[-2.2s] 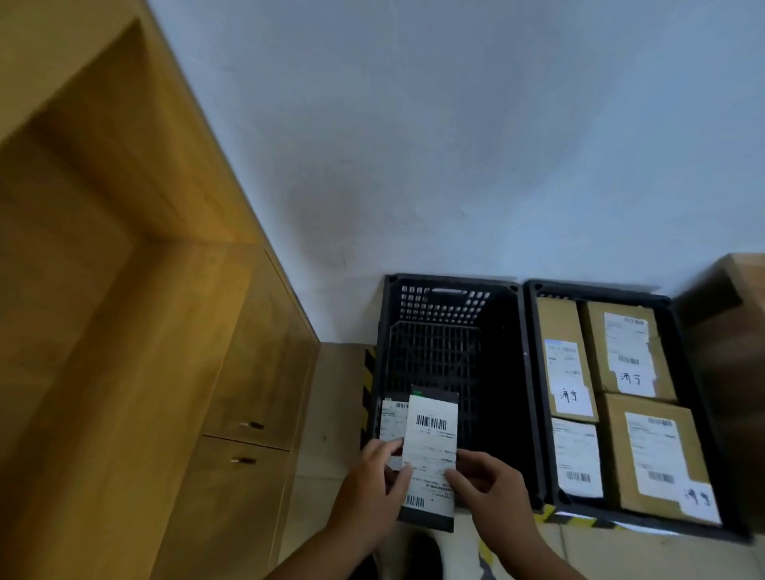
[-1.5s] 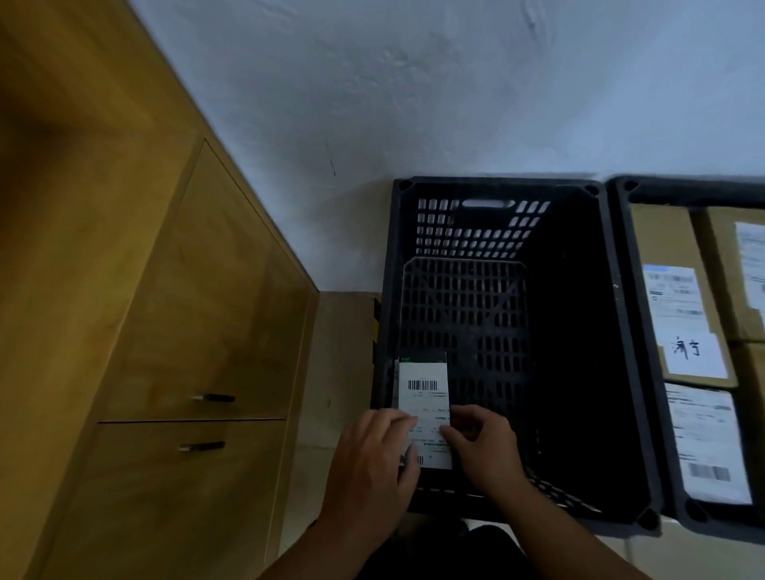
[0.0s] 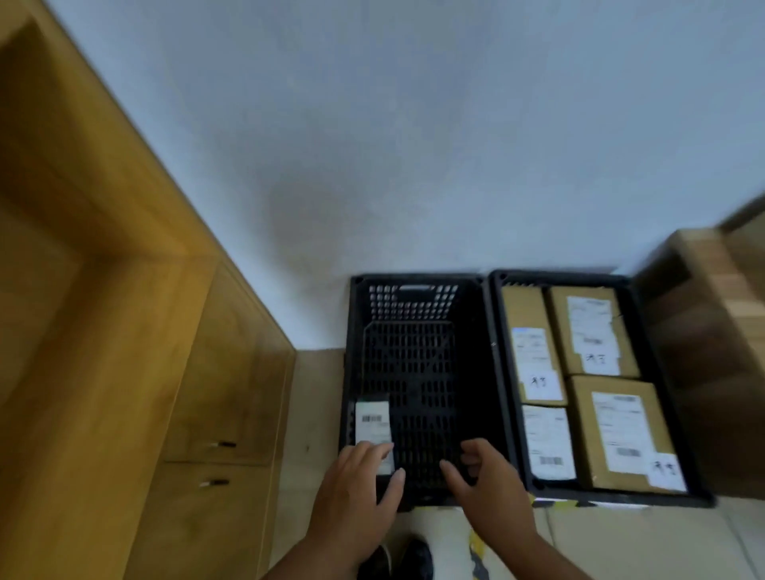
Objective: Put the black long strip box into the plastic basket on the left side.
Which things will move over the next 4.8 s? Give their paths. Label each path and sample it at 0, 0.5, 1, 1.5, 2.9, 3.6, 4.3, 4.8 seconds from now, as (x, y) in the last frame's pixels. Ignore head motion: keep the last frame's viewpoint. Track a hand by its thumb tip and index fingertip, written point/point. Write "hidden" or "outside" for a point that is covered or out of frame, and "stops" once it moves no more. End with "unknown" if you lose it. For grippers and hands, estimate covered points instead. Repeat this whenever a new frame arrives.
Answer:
left hand: (403, 465)/(398, 438) (667, 523)/(629, 468) outside outside outside outside outside outside
right hand: (442, 458)/(460, 441) (712, 535)/(740, 521) outside outside outside outside outside outside

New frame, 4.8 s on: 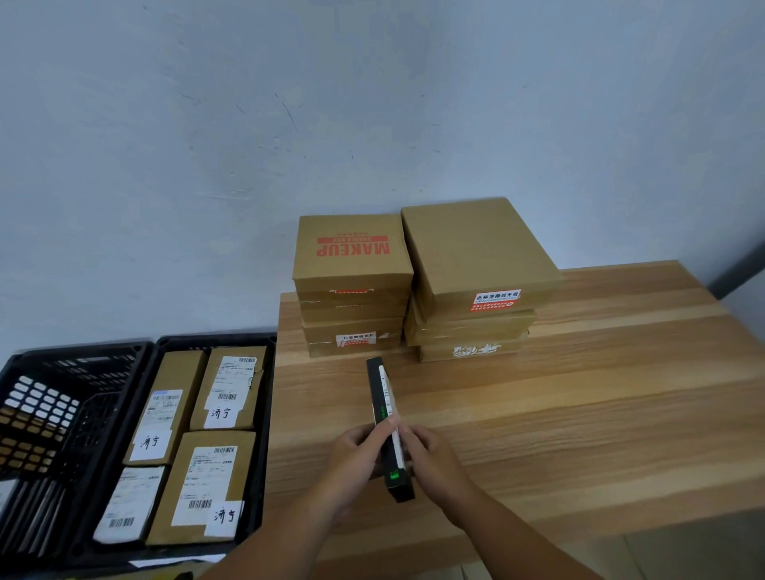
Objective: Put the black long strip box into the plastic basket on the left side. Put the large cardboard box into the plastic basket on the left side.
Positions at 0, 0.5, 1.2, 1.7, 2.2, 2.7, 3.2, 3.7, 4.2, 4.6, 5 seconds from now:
black long box with green corner and labels: (390, 428) (384, 421) (319, 455) (162, 517) outside outside outside outside outside outside outside
left hand: (399, 420)/(399, 429) (364, 419)/(362, 402) (288, 461)/(288, 437) (88, 560)/(98, 536) outside outside outside outside outside outside outside
right hand: (401, 426)/(386, 432) (403, 435)/(404, 423) (336, 466)/(337, 453) (167, 534)/(171, 518) outside outside outside outside outside outside outside

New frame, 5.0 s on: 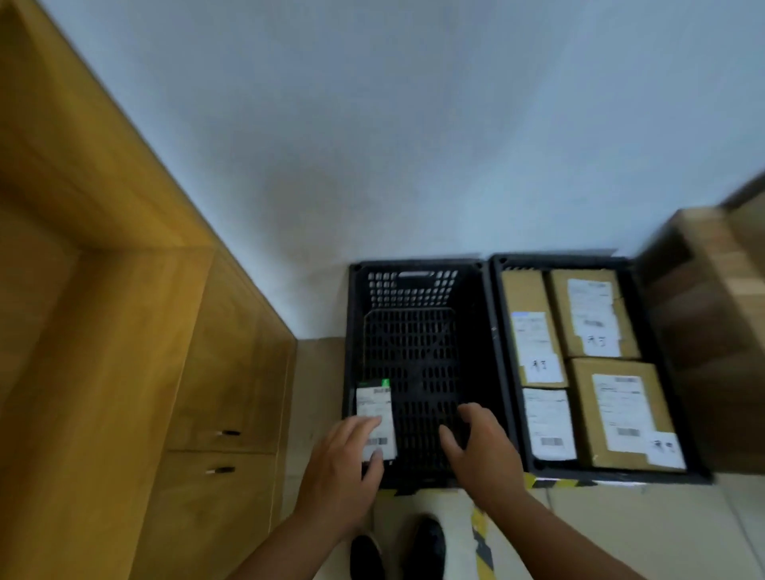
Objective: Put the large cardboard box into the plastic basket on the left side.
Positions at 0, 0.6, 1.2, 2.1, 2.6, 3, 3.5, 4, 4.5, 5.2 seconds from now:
left hand: (381, 443)/(382, 411) (686, 496)/(695, 449) outside outside outside outside outside outside outside outside
right hand: (441, 424)/(458, 408) (756, 522)/outside outside outside outside outside outside outside outside outside

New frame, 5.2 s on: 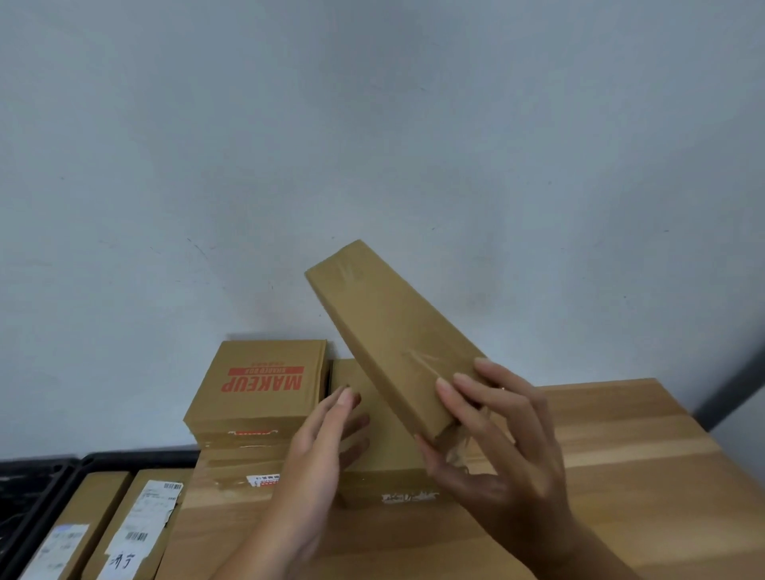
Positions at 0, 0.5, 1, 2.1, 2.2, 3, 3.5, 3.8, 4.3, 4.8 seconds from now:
large cardboard box with red-and-white sticker and handwritten label: (398, 341) (397, 387) (413, 403) (432, 450) (421, 455) outside outside outside outside outside
left hand: (351, 401)/(358, 389) (349, 387)/(362, 392) (368, 420)/(353, 406) (350, 459)/(350, 441) (338, 468)/(337, 449) outside outside unknown
right hand: (428, 430)/(448, 385) (393, 465)/(381, 444) (372, 532)/(361, 479) (517, 447)/(502, 460) (507, 449)/(494, 464) (263, 540)/(265, 553) outside outside outside outside

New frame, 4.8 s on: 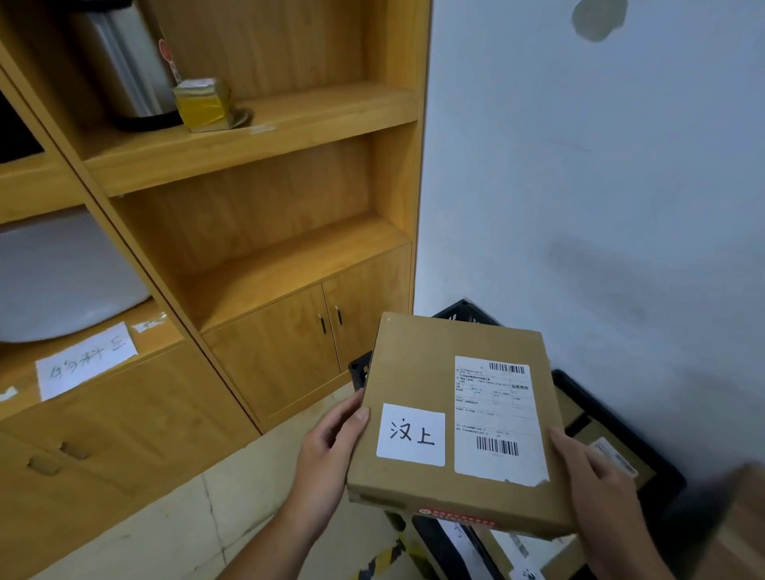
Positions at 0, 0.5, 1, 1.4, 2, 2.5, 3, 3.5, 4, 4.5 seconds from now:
large cardboard box with red-and-white sticker and handwritten label: (459, 419) (411, 348) (407, 284) (416, 262) (453, 258) (478, 307) (468, 342) (467, 349) (464, 364) (462, 373)
left hand: (364, 410)/(367, 389) (337, 326)/(345, 313) (353, 269)/(361, 262) (375, 244)/(384, 244) (419, 245)/(428, 240) (444, 289)/(450, 287) (437, 323)/(444, 317) (436, 332)/(442, 328) (434, 349)/(441, 343) (435, 357)/(442, 356)
right hand: (551, 430)/(540, 435) (474, 362)/(476, 374) (459, 299)/(461, 308) (456, 282)/(451, 287) (483, 279)/(477, 280) (502, 331)/(496, 332) (486, 369)/(487, 370) (486, 373)/(489, 374) (480, 389)/(487, 391) (476, 399)/(484, 406)

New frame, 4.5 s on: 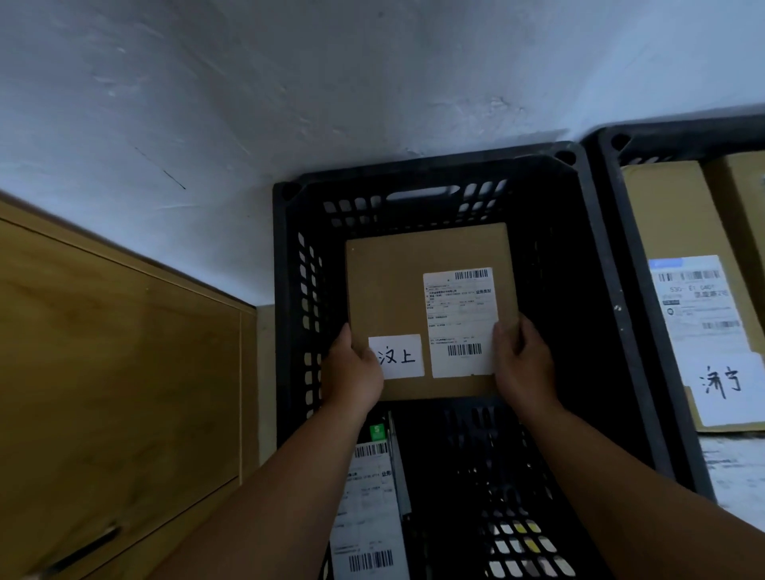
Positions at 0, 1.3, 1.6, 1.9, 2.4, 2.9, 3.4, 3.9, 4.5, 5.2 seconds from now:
right hand: (500, 325)/(506, 313) outside unknown

